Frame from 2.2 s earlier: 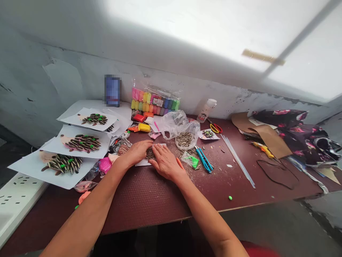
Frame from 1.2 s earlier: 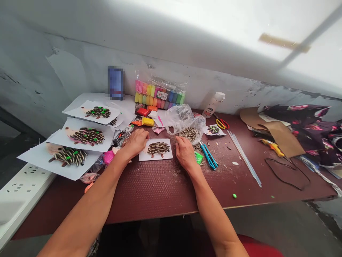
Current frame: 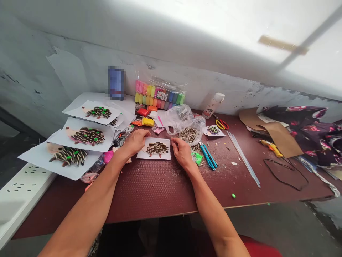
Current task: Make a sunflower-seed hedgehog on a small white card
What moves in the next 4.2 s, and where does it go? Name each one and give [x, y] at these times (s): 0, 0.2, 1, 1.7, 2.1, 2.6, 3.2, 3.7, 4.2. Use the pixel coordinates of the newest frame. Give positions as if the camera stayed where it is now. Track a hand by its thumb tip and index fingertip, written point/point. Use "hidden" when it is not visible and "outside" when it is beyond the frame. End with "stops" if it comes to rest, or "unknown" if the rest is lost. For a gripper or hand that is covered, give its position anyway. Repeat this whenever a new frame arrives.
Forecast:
right hand: [173, 143]/[169, 140] [175, 145]/[172, 141] [176, 142]/[172, 141] [177, 147]/[171, 146] [176, 148]/[170, 147] [162, 147]/[165, 138] [179, 146]/[173, 143] [165, 146]/[166, 136] [144, 166]/[147, 147]

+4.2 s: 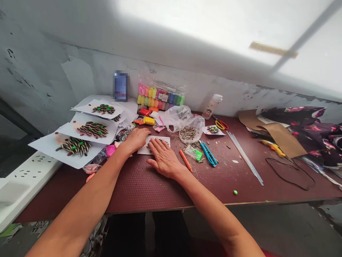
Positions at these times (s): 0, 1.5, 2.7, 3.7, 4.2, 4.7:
green clay in clear plastic packet: [196, 153] [196, 153] hidden [201, 151] [161, 126] [156, 128]
left hand: [142, 137]/[151, 134] [143, 137]/[151, 133] [142, 134]/[146, 135] [147, 126]/[152, 127] [164, 128]/[166, 127] [163, 131]/[162, 130]
right hand: [145, 160]/[148, 143] [143, 158]/[146, 144] [193, 146]/[189, 146] [201, 144]/[199, 145] [169, 122]/[173, 124] [166, 126]/[166, 131]

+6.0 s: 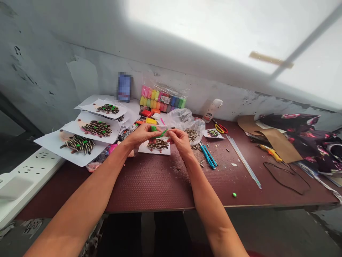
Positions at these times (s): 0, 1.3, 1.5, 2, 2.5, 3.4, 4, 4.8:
right hand: [167, 130]/[166, 133] [166, 133]/[170, 136] [165, 134]/[170, 136] [165, 136]/[162, 133] [163, 136]/[163, 137] [161, 138]/[160, 137] [161, 137]/[159, 137] [161, 137]/[158, 138]

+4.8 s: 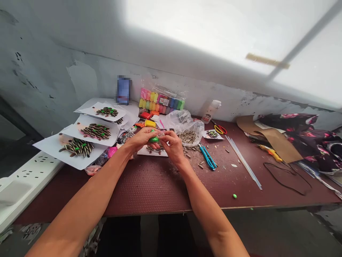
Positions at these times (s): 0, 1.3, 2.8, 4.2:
left hand: [162, 132]/[163, 134] [159, 141]/[160, 135] [161, 145]/[161, 137] [164, 142]/[161, 140]
right hand: [159, 139]/[157, 140] [164, 133]/[169, 142] [163, 141]/[161, 141] [162, 139]/[160, 140]

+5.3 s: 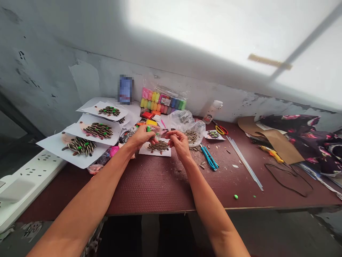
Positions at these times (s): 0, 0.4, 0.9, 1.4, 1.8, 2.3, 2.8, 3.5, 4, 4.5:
green clay in clear plastic packet: [153, 132] [153, 133] [152, 135] [153, 136] [153, 141] [152, 138] [152, 137] [153, 137] [143, 133] [144, 132]
left hand: [156, 137]/[160, 131] [158, 137]/[161, 131] [165, 126]/[163, 135] [164, 133]/[164, 134] [169, 133]/[162, 142] [165, 130]/[158, 134] [166, 131]/[160, 137] [168, 131]/[162, 141] [154, 122]/[155, 128] [155, 123]/[155, 128]
right hand: [169, 135]/[167, 134] [167, 137]/[166, 136] [170, 129]/[170, 138] [166, 134]/[165, 133] [164, 134]/[164, 135] [170, 135]/[168, 137] [170, 135]/[169, 136] [161, 136]/[163, 137] [166, 134]/[166, 135] [164, 137]/[163, 137]

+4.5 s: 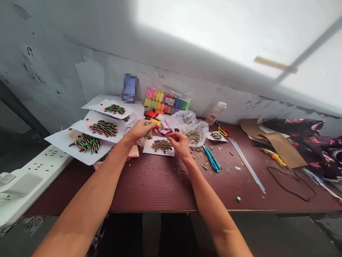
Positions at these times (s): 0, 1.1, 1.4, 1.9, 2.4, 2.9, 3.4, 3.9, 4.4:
left hand: [160, 123]/[159, 127] [162, 132]/[160, 134] [161, 132]/[161, 134] [162, 133]/[161, 134] [161, 131]/[160, 134] [161, 131]/[160, 134] [162, 132]/[161, 134] [162, 134]/[161, 135] [162, 135]/[162, 136]
right hand: [168, 137]/[167, 137] [160, 139]/[158, 139] [163, 141]/[158, 138] [163, 139]/[162, 140] [167, 139]/[164, 139] [166, 143]/[164, 143] [162, 139]/[160, 139] stops

